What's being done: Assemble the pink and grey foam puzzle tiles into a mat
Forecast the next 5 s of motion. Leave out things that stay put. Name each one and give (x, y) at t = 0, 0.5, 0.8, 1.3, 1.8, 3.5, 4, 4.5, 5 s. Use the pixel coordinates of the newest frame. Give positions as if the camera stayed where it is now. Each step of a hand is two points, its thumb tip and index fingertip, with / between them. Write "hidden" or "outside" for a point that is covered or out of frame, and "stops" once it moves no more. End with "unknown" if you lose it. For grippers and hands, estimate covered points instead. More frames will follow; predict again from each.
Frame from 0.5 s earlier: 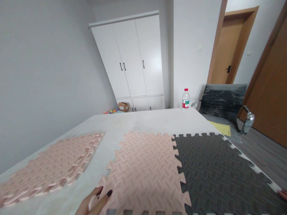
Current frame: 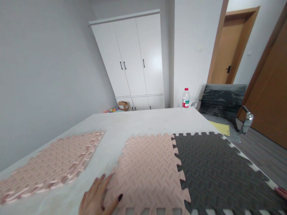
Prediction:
dark grey foam puzzle tile: hidden (214, 170) (215, 169) (212, 166) (214, 169) (211, 163) stops
pink foam puzzle tile: (147, 169) (145, 166) (145, 166) (144, 166) (145, 168) (143, 162) stops
pink foam puzzle tile: (56, 161) (56, 161) (56, 161) (56, 161) (56, 161) (110, 107) (192, 119) (189, 120) (189, 120)
left hand: (115, 193)/(110, 177) (180, 191)/(180, 172) (179, 185)/(179, 169) (181, 191)/(184, 172) (180, 197)/(185, 174) (100, 126)/(99, 125) (172, 129)/(174, 129) (173, 131)/(173, 133) (178, 133)/(176, 125)

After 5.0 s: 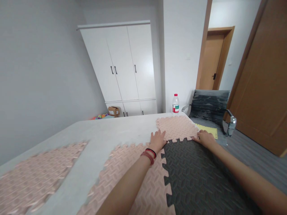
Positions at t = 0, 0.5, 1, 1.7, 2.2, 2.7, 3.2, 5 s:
pink foam puzzle tile: (38, 175) (38, 175) (38, 175) (38, 175) (38, 175) (38, 175) (38, 175) (59, 148)
left hand: (167, 141)/(165, 132) (173, 138)/(168, 135) (175, 138)/(170, 134) (175, 138)/(170, 134) (175, 139)/(169, 134) (176, 138)/(170, 134) (182, 140)/(173, 137) (47, 166)/(46, 170)
right hand: (193, 137)/(199, 137) (188, 138)/(197, 134) (188, 137)/(193, 130) unknown

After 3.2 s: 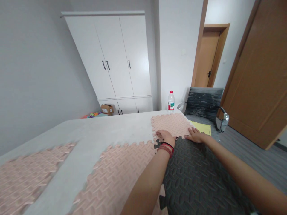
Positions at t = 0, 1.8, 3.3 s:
pink foam puzzle tile: (28, 176) (33, 154) (125, 133)
left hand: (177, 139)/(168, 135) (20, 175)/(20, 180) (102, 148)/(103, 148)
right hand: (185, 137)/(189, 129) (192, 135)/(191, 130) (156, 138)/(153, 134)

